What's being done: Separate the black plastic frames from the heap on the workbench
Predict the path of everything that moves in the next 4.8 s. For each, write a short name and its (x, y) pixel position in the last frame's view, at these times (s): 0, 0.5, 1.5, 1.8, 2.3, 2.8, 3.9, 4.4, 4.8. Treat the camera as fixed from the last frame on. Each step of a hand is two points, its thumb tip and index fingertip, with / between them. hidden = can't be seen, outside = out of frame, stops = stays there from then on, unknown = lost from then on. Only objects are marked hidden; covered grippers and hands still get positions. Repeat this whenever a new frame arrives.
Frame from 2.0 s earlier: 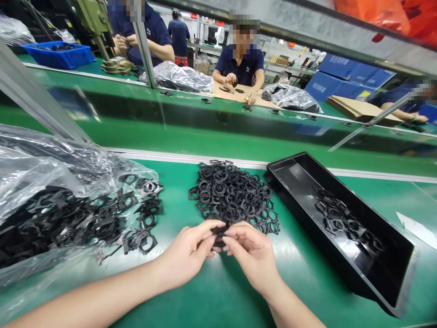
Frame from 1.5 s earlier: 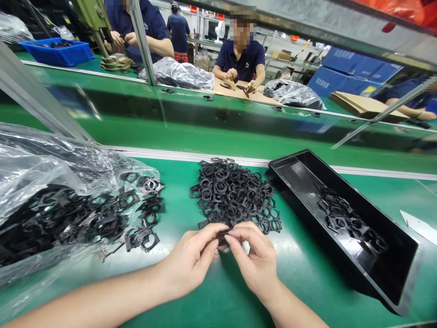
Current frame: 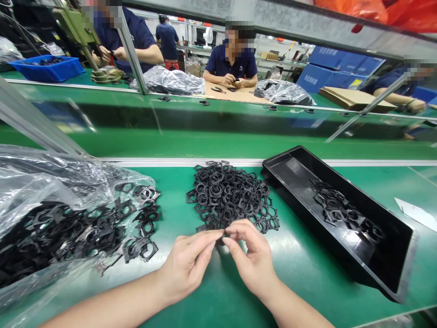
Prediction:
left hand: (211, 246)/(226, 234) (209, 239)/(217, 233) (209, 229)/(212, 225) (210, 236)/(212, 233) (214, 244)/(226, 233) (214, 238)/(217, 228) (208, 238)/(224, 235) (214, 236)/(212, 231) (215, 238)/(214, 236)
right hand: (229, 238)/(225, 236) (229, 243)/(227, 247) (224, 240)/(223, 235) (226, 239)/(225, 241) (226, 245)/(220, 249) (225, 243)/(222, 240) (221, 236)/(217, 242) (224, 236)/(222, 245) (225, 237)/(226, 237)

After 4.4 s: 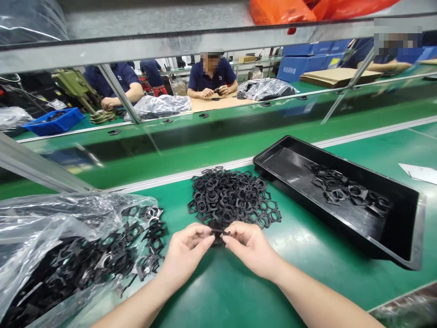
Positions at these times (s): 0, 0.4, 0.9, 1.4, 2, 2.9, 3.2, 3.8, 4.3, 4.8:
left hand: (213, 239)/(212, 235) (215, 240)/(214, 239) (218, 242)/(215, 241) (217, 238)/(218, 236) (215, 238)/(217, 240) (218, 237)/(216, 245) (216, 237)/(216, 241) (216, 236)/(214, 240) (214, 238)/(214, 244) (216, 238)/(220, 237)
right hand: (222, 237)/(223, 246) (223, 237)/(225, 238) (223, 244)/(224, 241) (223, 242)/(219, 238) (224, 238)/(223, 238) (222, 239)/(223, 238) (222, 238)/(225, 240) (222, 237)/(225, 237) stops

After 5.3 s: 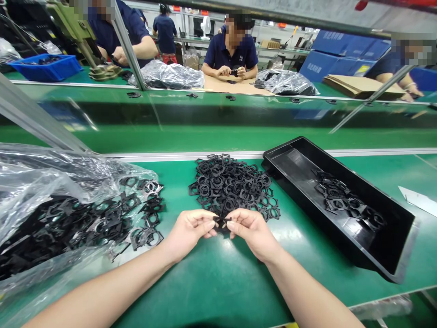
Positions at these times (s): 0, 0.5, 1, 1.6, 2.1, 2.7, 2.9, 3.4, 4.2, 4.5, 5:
square black plastic plate with hole: hidden hidden hidden hidden hidden (264, 260) (264, 260) (260, 261) (213, 242) (220, 238) (217, 226)
black plastic frame with tabs: hidden hidden hidden hidden hidden hidden hidden hidden (151, 204) (205, 231) (211, 222)
left hand: (220, 223)/(219, 221) (222, 224)/(220, 223) (220, 220)/(215, 224) (223, 224)/(214, 233) (223, 225)/(215, 236) (217, 226)/(217, 231) (194, 214)/(189, 220) (165, 209)/(168, 204) (153, 213)/(154, 202) (208, 227)/(208, 222) (212, 222)/(218, 220)
right hand: (228, 223)/(226, 222) (227, 224)/(225, 225) (226, 219)/(226, 223) (226, 223)/(223, 218) (224, 225)/(224, 225) (281, 186)/(274, 183) (276, 188)/(271, 187) (262, 268)/(261, 255) (209, 246)/(210, 247) (216, 236)/(214, 232) (218, 229)/(212, 226)

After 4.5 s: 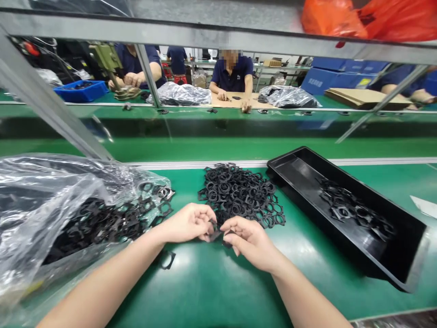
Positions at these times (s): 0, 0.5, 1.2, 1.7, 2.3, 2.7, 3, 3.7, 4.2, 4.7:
square black plastic plate with hole: (228, 238) (225, 227) (224, 229) (225, 226) (226, 225) (225, 228) (226, 225) (226, 229) (221, 233) (219, 236)
black plastic frame with tabs: (214, 232) (219, 225) (221, 227) (223, 225) (224, 225) (222, 229) (225, 225) (225, 230) (220, 234) (218, 237)
left hand: (217, 228)/(217, 225) (220, 224)/(226, 223) (224, 225)/(223, 223) (222, 224)/(223, 224) (221, 233)/(232, 222) (225, 236)/(234, 224) (220, 230)/(228, 223) (220, 231)/(231, 224) (215, 229)/(220, 234) (211, 233)/(224, 239)
right hand: (225, 237)/(222, 234) (226, 231)/(221, 228) (225, 233)/(225, 234) (232, 228)/(226, 223) (232, 228)/(229, 227) (231, 231)/(229, 231) (232, 230)/(231, 228) (232, 229)/(230, 225) (230, 231)/(227, 236) (228, 235)/(227, 242)

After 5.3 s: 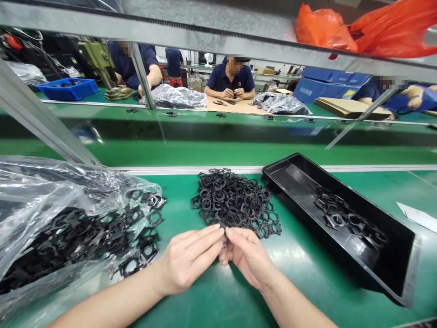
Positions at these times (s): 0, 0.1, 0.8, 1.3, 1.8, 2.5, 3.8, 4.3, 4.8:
square black plastic plate with hole: (225, 239) (226, 238) (220, 241) (219, 242) (220, 243) (219, 236) (218, 240) (218, 245) (217, 246)
black plastic frame with tabs: (223, 238) (225, 237) (219, 241) (218, 242) (219, 243) (217, 236) (216, 240) (217, 245) (215, 246)
left hand: (206, 255)/(225, 245) (209, 253)/(227, 245) (222, 239)/(220, 237) (221, 244)/(216, 240) (222, 243)/(218, 240) (218, 234)/(215, 233) (220, 236)/(220, 233) (220, 241)/(220, 245) (219, 240)/(220, 241)
right hand: (229, 228)/(220, 245) (229, 230)/(223, 242) (225, 236)/(221, 242) (225, 235)/(223, 244) (226, 237)/(227, 248) (224, 238)/(222, 242) (226, 241)/(223, 241) (226, 246)/(222, 247) (225, 247)/(221, 246)

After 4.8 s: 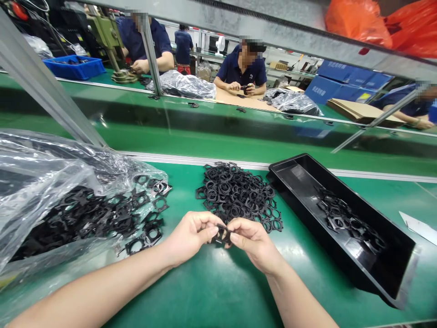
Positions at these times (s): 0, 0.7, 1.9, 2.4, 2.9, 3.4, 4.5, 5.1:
left hand: (226, 229)/(226, 231) (225, 229)/(220, 231) (223, 228)/(216, 226) (222, 225)/(216, 234) (226, 227)/(216, 232) (225, 229)/(222, 232) stops

